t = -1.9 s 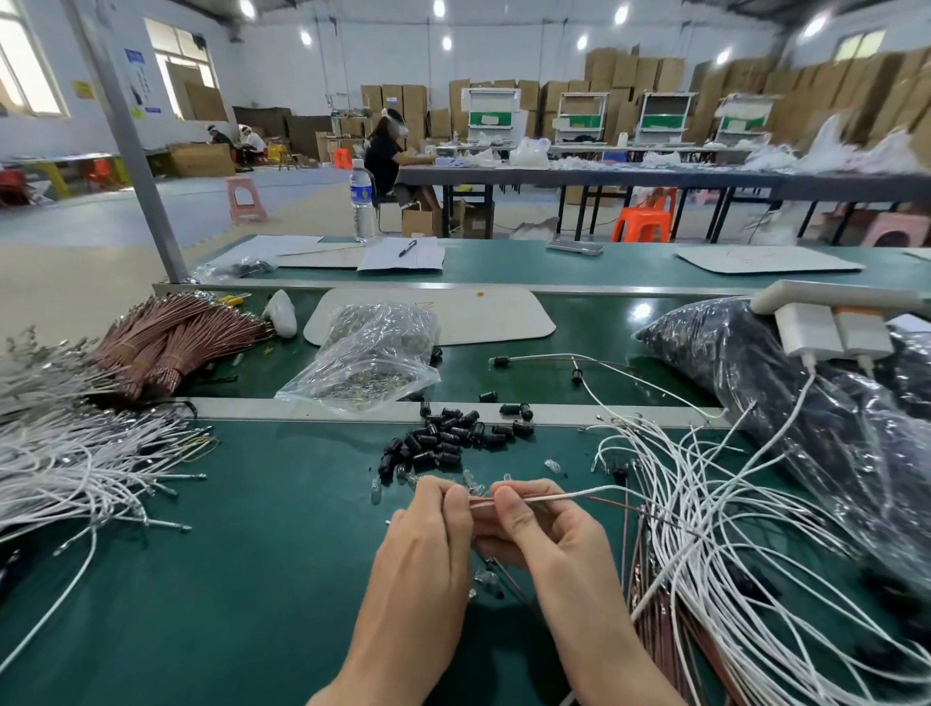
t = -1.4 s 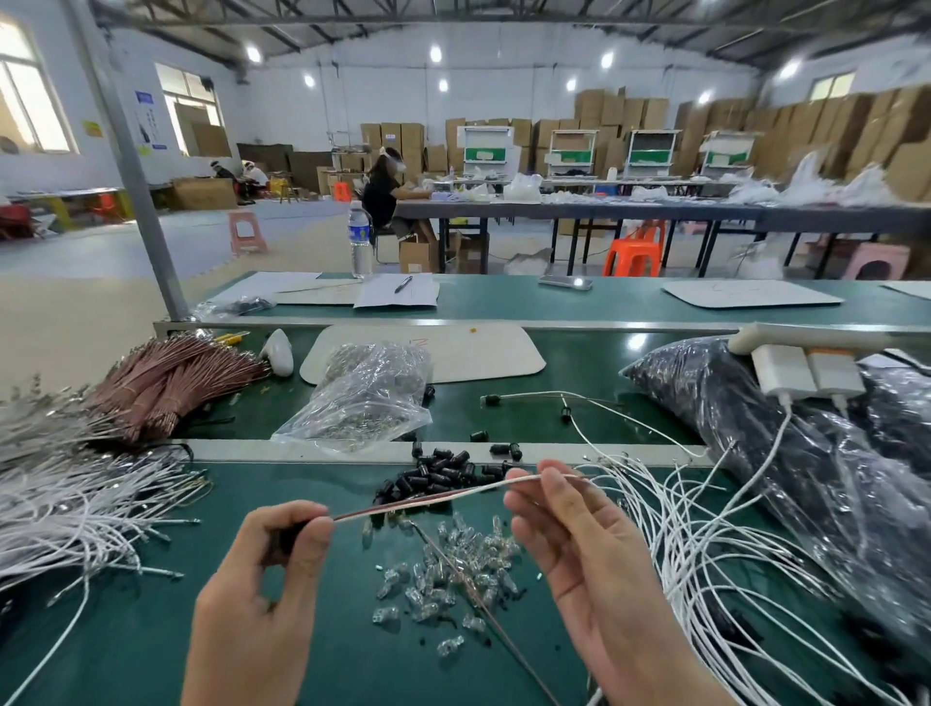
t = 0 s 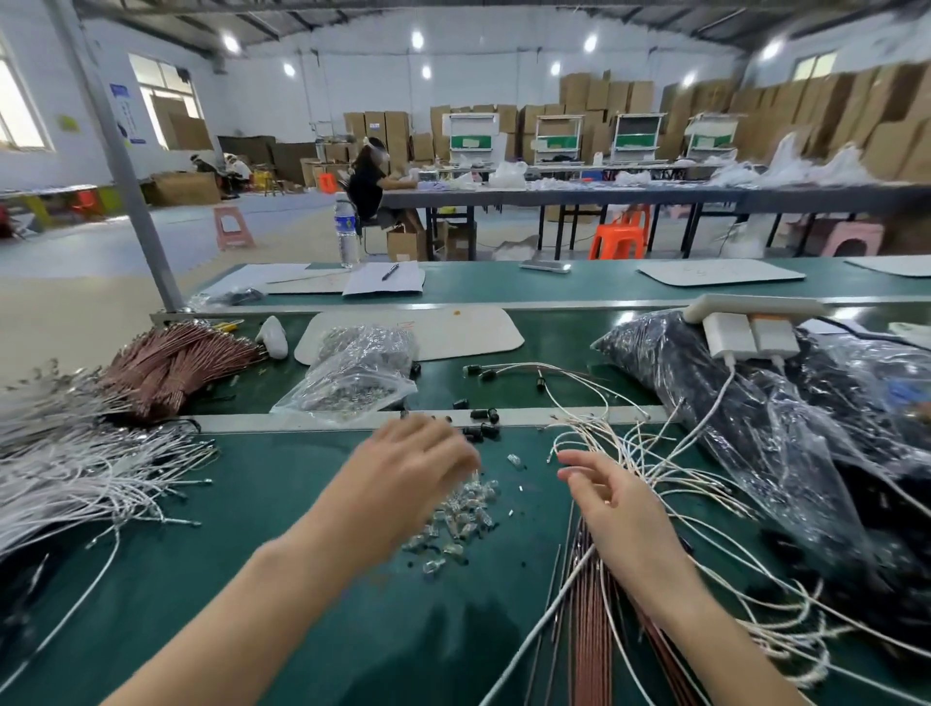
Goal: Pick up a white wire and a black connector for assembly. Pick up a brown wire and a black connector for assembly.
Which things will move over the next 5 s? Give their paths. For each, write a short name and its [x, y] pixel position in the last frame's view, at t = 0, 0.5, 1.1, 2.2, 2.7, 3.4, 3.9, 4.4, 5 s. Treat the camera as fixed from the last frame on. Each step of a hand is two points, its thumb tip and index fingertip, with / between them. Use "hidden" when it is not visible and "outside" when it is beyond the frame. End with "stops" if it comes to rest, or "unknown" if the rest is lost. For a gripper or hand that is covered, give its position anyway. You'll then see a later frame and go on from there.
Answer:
brown wire: [436, 477] [258, 455] [366, 468] [410, 500] [432, 487] [647, 448] [669, 447] [655, 448] [555, 468]
black connector: hidden [424, 459] [454, 434] [474, 463] [490, 448] [690, 421] [703, 425] [683, 420] [559, 442]
white wire: hidden hidden hidden hidden hidden hidden [611, 509] [548, 432] [318, 495]
left hand: [473, 474]/[479, 467] [249, 454]/[252, 449] [379, 476]/[379, 470] [431, 498]/[427, 511] [436, 511]/[433, 513] [601, 492]/[581, 505] [606, 492]/[577, 519] [539, 394]/[537, 414] [351, 482]/[338, 487]
right hand: [572, 469]/[553, 455] [426, 446]/[431, 441] [446, 428]/[445, 430] [483, 463]/[468, 458] [494, 459]/[478, 441] [689, 419]/[681, 396] [699, 420]/[696, 398] [682, 417]/[680, 399] [559, 437]/[538, 427]

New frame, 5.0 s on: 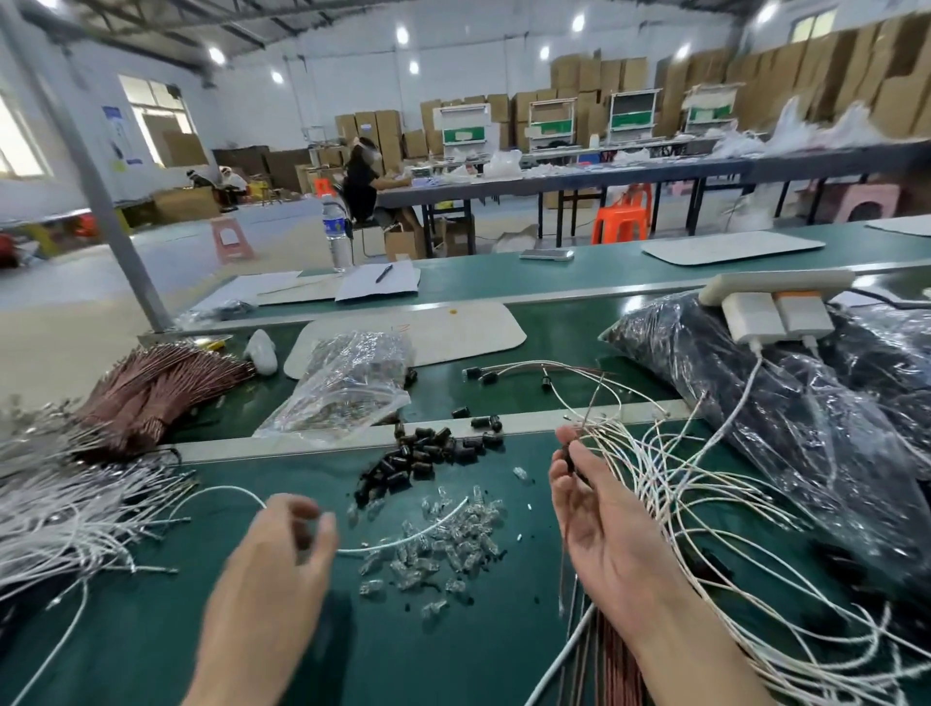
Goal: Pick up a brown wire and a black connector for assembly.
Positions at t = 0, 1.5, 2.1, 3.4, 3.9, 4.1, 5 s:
brown wire: [566, 488] [449, 530] [445, 543] [444, 536] [442, 529] [448, 524] [472, 497]
black connector: [569, 457] [490, 495] [493, 486] [475, 503] [484, 494] [492, 485] [523, 461]
white wire: [298, 536] [329, 572] [330, 575] [317, 580] [323, 562] [333, 564] [445, 516]
left hand: [335, 517]/[321, 524] [459, 538]/[452, 546] [465, 536]/[459, 545] [459, 522]/[450, 552] [466, 528]/[463, 534] [462, 528]/[460, 530] [449, 529]/[453, 525]
right hand: [568, 452]/[543, 440] [491, 493]/[477, 482] [495, 489]/[474, 470] [476, 508]/[467, 492] [485, 501]/[474, 483] [496, 489]/[487, 470] [529, 464]/[524, 448]

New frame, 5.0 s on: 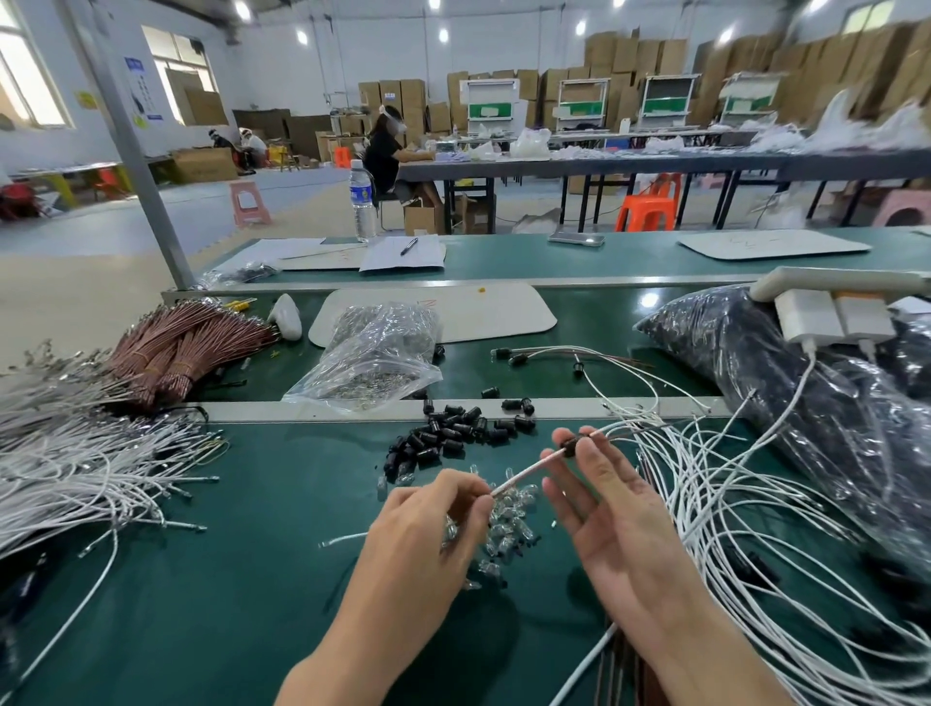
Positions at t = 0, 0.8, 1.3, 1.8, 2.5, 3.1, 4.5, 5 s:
brown wire: [516, 479] [521, 468] [567, 447] [580, 444] [589, 441] [614, 435] [620, 422] [612, 422]
black connector: [572, 447] [566, 449] [545, 461] [526, 473] [518, 478] [536, 467] stops
white wire: [487, 496] [499, 480] [526, 471] [562, 435] [560, 418] [579, 413] [576, 414] [557, 421]
left hand: [493, 510]/[493, 505] [486, 496]/[487, 499] [472, 493]/[475, 496] [478, 495]/[483, 489] [487, 494]/[497, 477] [491, 492]/[504, 490] [489, 498]/[497, 522] [484, 500]/[489, 517]
right hand: [578, 450]/[574, 433] [569, 454]/[565, 432] [552, 465]/[544, 443] [531, 479]/[524, 456] [522, 478]/[516, 460] [515, 479]/[527, 453] [514, 479]/[528, 439] [496, 493]/[481, 493]

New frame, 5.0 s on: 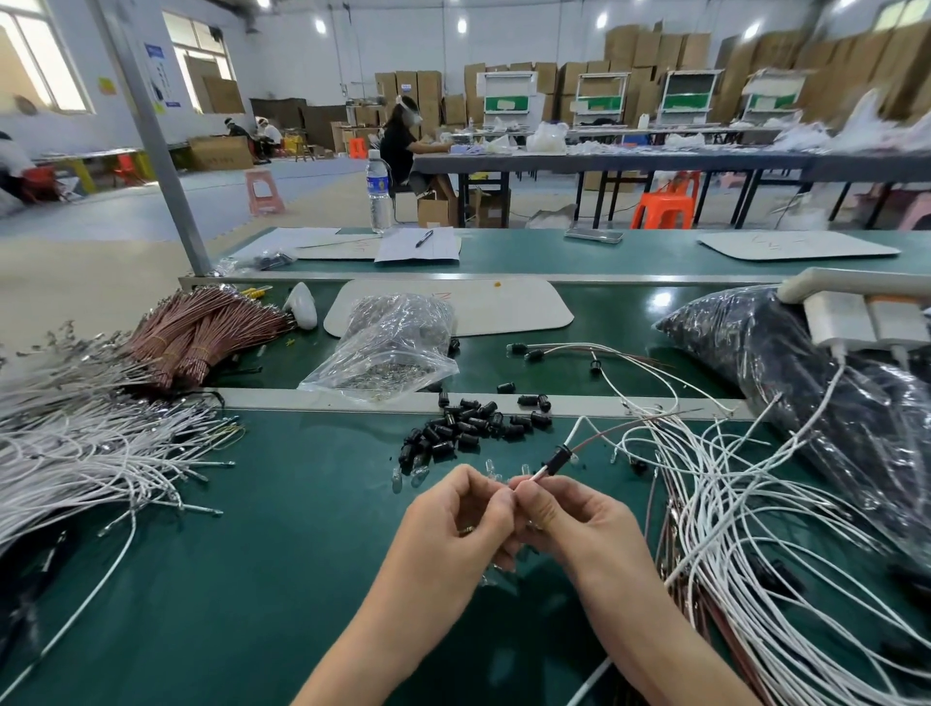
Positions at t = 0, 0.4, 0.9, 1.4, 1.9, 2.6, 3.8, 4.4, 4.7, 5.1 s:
brown wire: [640, 421] [651, 418] [657, 427] [660, 425] [658, 426] [654, 434] [648, 439] [648, 439] [647, 440] [643, 445]
black connector: [559, 460] [580, 451] [582, 451] [587, 447] [584, 449] [583, 451] [580, 454] [579, 456] stops
white wire: [583, 418] [597, 414] [601, 413] [601, 414] [598, 415] [596, 418] [597, 418] [597, 419] stops
small clear plastic insert: hidden [418, 474] [417, 472] [527, 477] [527, 478] stops
left hand: [506, 495]/[510, 512] [406, 457]/[409, 467] [414, 473]/[404, 463] [531, 498]/[530, 473] [516, 487]/[522, 478] [519, 492]/[525, 480] [515, 497]/[523, 487] [516, 500]/[524, 490] [521, 496]/[532, 475] [523, 500]/[536, 466]
right hand: [520, 489]/[503, 487] [541, 478]/[525, 482] [548, 477]/[529, 475] [553, 475]/[533, 470] [550, 477]/[531, 476] [546, 474]/[528, 474] [540, 475]/[521, 477] stops

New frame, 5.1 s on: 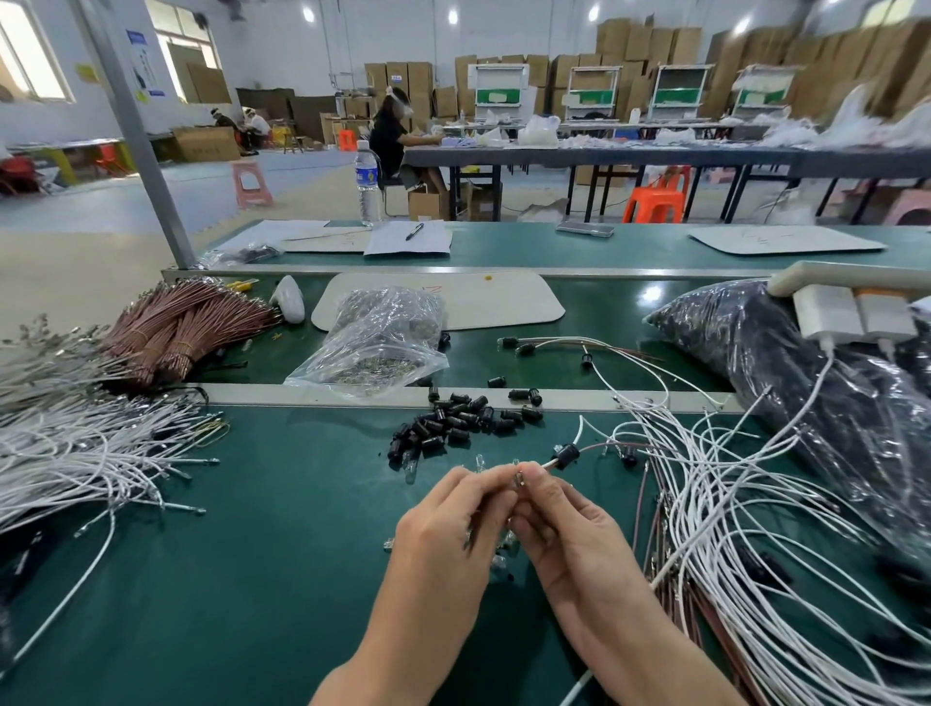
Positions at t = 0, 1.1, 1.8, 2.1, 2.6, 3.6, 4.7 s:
brown wire: [633, 440] [601, 445] [602, 474] [601, 478] [604, 472] [459, 437] [555, 328]
black connector: [566, 456] [513, 471] [480, 484] [468, 488] [464, 487] [314, 428] [501, 353]
white wire: [582, 418] [562, 415] [583, 420] [580, 430] [580, 432] [481, 436] [617, 343]
small clear plastic insert: [518, 480] [493, 481] hidden hidden hidden hidden hidden
left hand: [512, 496]/[525, 461] [501, 493]/[498, 483] [503, 491]/[502, 475] [492, 483]/[497, 491] [485, 480]/[491, 476] [310, 430]/[321, 415] [635, 559]/[590, 575]
right hand: [526, 477]/[511, 475] [528, 471]/[509, 465] [518, 478]/[506, 468] [512, 482]/[496, 485] [523, 473]/[508, 478] [579, 451]/[569, 446] [699, 409]/[683, 392]

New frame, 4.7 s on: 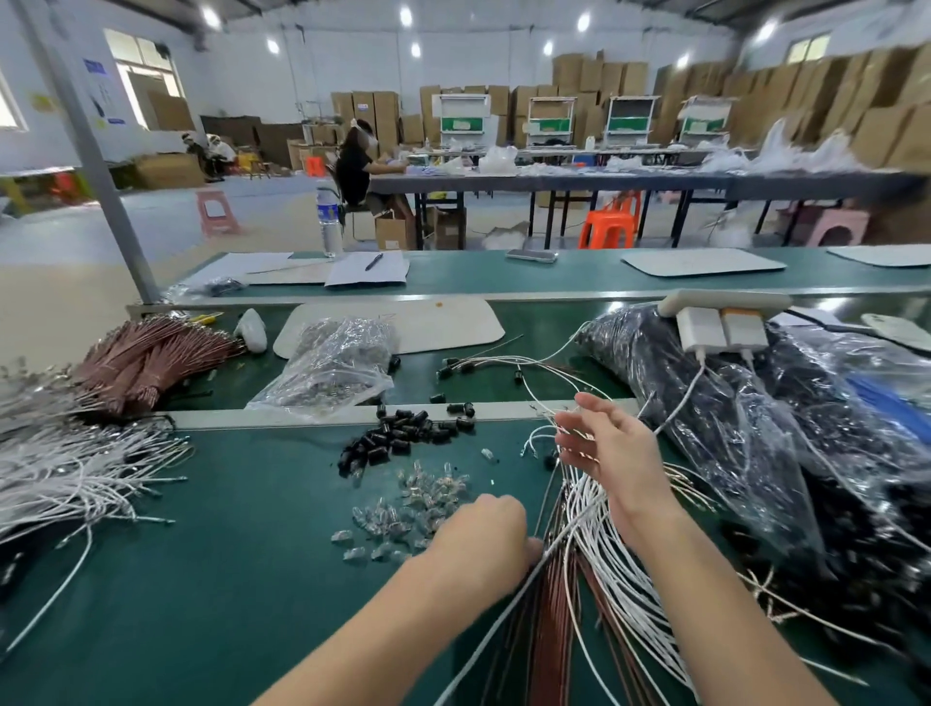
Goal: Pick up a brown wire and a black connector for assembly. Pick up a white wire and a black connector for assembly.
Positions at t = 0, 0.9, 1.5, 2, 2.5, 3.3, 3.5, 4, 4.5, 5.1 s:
brown wire: hidden [550, 599] [460, 567] [245, 461] [344, 444] [370, 497] [373, 495] [383, 491] [433, 463] [580, 427]
black connector: hidden hidden hidden [399, 437] [420, 441] [440, 460] [440, 457] [440, 458] [416, 473] [599, 420]
left hand: [536, 536]/[499, 550] [511, 554]/[516, 544] [456, 445]/[454, 460] [229, 460]/[232, 456] [348, 453]/[358, 423] [408, 487]/[411, 480] [402, 479]/[407, 478] [407, 491]/[406, 485] [407, 499]/[407, 488] [461, 469]/[466, 482]
right hand: [585, 412]/[573, 399] [533, 487]/[513, 483] [537, 474]/[522, 454] [394, 435]/[396, 420] [423, 433]/[412, 427] [448, 461]/[438, 445] [449, 461]/[438, 441] [443, 469]/[434, 446] [426, 475]/[415, 454] [602, 420]/[602, 404]

